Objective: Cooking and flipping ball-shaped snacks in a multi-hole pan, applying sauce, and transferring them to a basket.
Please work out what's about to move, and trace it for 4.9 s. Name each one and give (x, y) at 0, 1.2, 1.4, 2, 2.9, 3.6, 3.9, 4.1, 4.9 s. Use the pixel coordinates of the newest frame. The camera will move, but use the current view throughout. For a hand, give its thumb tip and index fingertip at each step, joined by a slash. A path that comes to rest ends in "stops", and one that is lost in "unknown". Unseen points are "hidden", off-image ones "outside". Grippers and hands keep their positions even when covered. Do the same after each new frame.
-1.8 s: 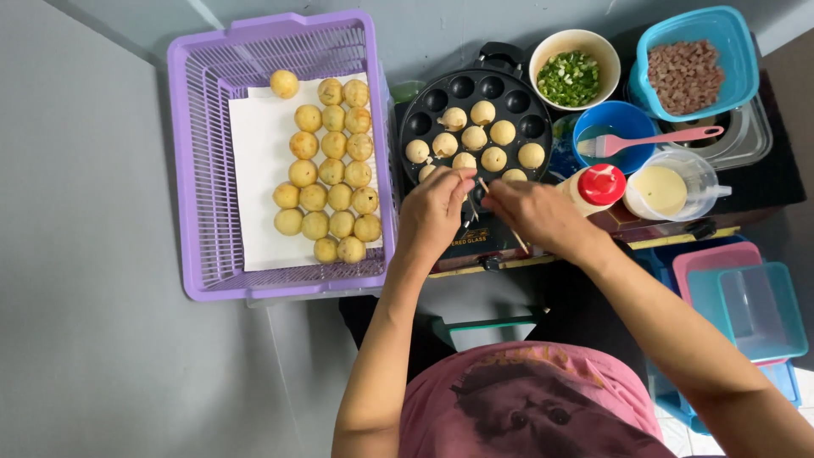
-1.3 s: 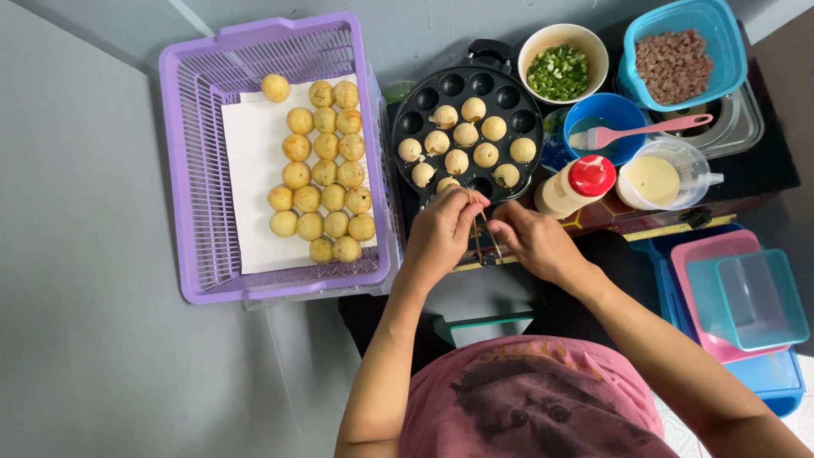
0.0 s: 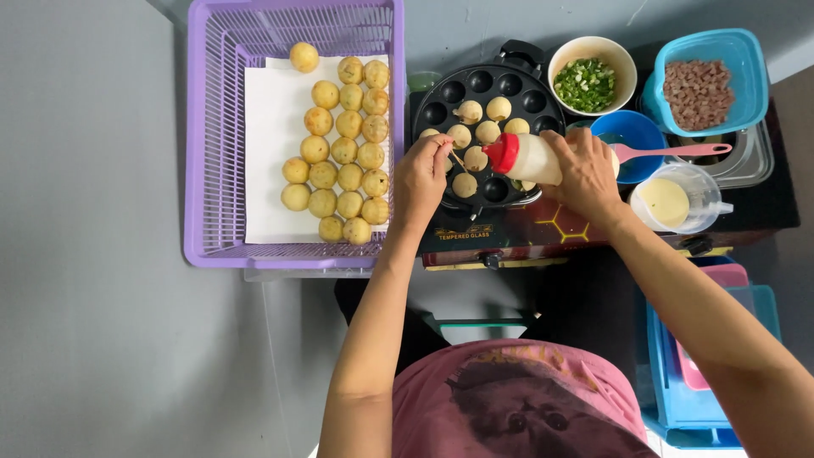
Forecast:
squeeze bottle with red cap: (547, 158) (545, 152) (546, 152) (592, 180) (599, 193) stops
wooden skewer: (458, 160) (456, 153) (456, 152) (461, 155) hidden (458, 141) (454, 148) stops
wooden skewer: (455, 156) (455, 150) (455, 149) (462, 150) hidden (528, 125) (528, 134) stops
left hand: (450, 141)/(452, 140) (448, 143)/(453, 138) (448, 143)/(453, 139) (451, 139)/(455, 135) (495, 143)/(493, 144) (447, 117)/(448, 117) (436, 127)/(439, 127) stops
right hand: (542, 191)/(544, 133) (549, 178)/(529, 131) (549, 179)/(530, 133) (567, 203)/(611, 157) (481, 173)/(490, 158) (569, 106)/(563, 106) (574, 114)/(567, 114) stops

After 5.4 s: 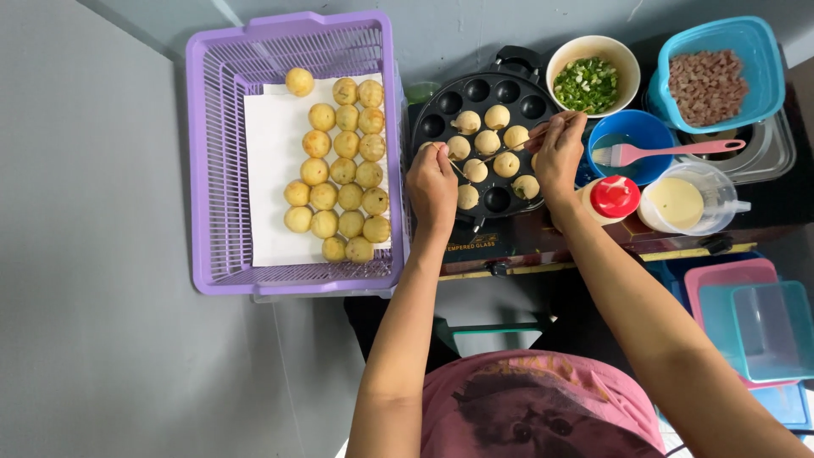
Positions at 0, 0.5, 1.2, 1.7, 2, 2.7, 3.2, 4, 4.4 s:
wooden skewer: (457, 169) (441, 172) (445, 200) (441, 199) (438, 196) (439, 201) (443, 204) (433, 184) (435, 184)
wooden skewer: (524, 142) (537, 146) (496, 208) (501, 209) (477, 227) (478, 230) (508, 213) (682, 244) (585, 273)
left hand: (445, 145)/(446, 147) (427, 154)/(429, 156) (430, 189)/(431, 187) (430, 191)/(432, 187) (427, 191)/(429, 186) (429, 194)/(429, 189) (437, 191)/(438, 189) (415, 178)/(418, 175) (420, 174)/(420, 173)
right hand: (563, 119)/(553, 120) (561, 130)/(555, 132) (513, 225)/(510, 218) (520, 228)/(510, 217) (498, 249)/(486, 238) (499, 256)/(486, 245) (539, 231)/(525, 220) (666, 207)/(671, 184) (571, 217)/(624, 189)

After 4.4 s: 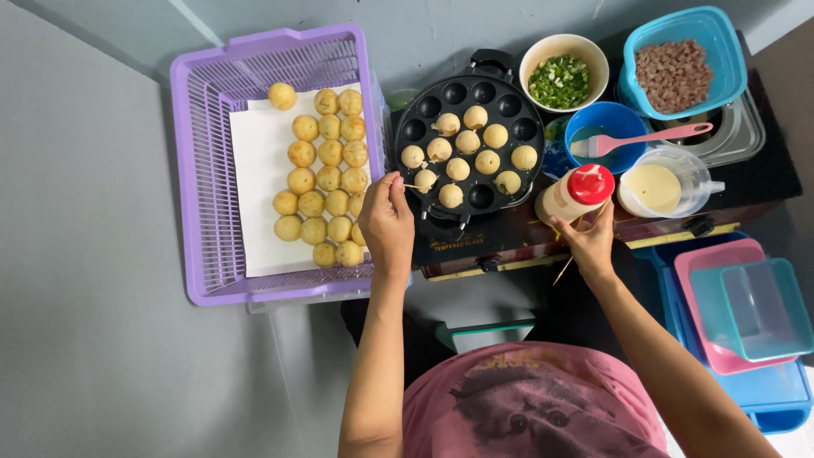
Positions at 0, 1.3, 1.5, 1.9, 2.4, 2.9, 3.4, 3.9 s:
squeeze bottle with red cap: (575, 195) (483, 144) (482, 141) (481, 138) (480, 137) (481, 139) (534, 155) (566, 183)
wooden skewer: (567, 263) (551, 136) (544, 131) (539, 125) (538, 123) (539, 128) (561, 189) (582, 250)
left hand: (396, 177)/(397, 176) (412, 166)/(412, 167) (411, 168)/(411, 168) (412, 169)/(412, 168) (412, 170)/(412, 168) (420, 175)/(413, 168) (409, 166)/(411, 169) (405, 167)/(407, 168)
right hand: (549, 210)/(597, 179) (501, 167)/(468, 127) (504, 155)/(467, 129) (502, 145)/(465, 129) (500, 143)/(464, 130) (501, 144)/(466, 130) (537, 186)/(552, 126) (539, 199)/(576, 167)

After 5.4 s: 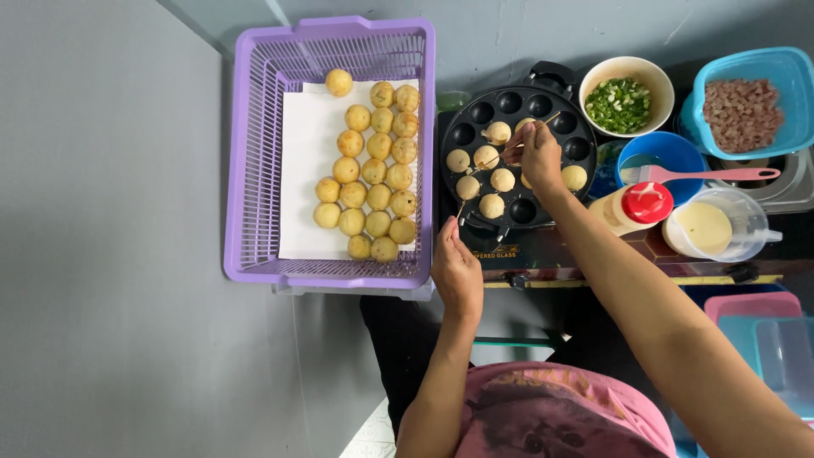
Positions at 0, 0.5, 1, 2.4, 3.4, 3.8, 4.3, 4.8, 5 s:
wooden skewer: (459, 211) (457, 207) (460, 207) (449, 177) (456, 173) (523, 217) (548, 258) (476, 198) (452, 176)
wooden skewer: (513, 145) (524, 144) (521, 146) (508, 129) (532, 126) (612, 241) (552, 295) (479, 192) (455, 171)
left hand: (455, 230)/(454, 219) (454, 222)/(453, 211) (456, 222)/(456, 211) (446, 181)/(447, 171) (449, 177)/(451, 169) (520, 203)/(524, 204) (557, 265)/(556, 268) (458, 172)/(458, 171) (439, 154)/(438, 155)
right hand: (533, 122)/(516, 140) (541, 120)/(525, 137) (540, 126)/(523, 144) (525, 109)/(509, 124) (549, 105)/(527, 121) (618, 202)/(595, 207) (538, 277)/(548, 290) (589, 237)/(651, 211) (586, 219)/(645, 197)

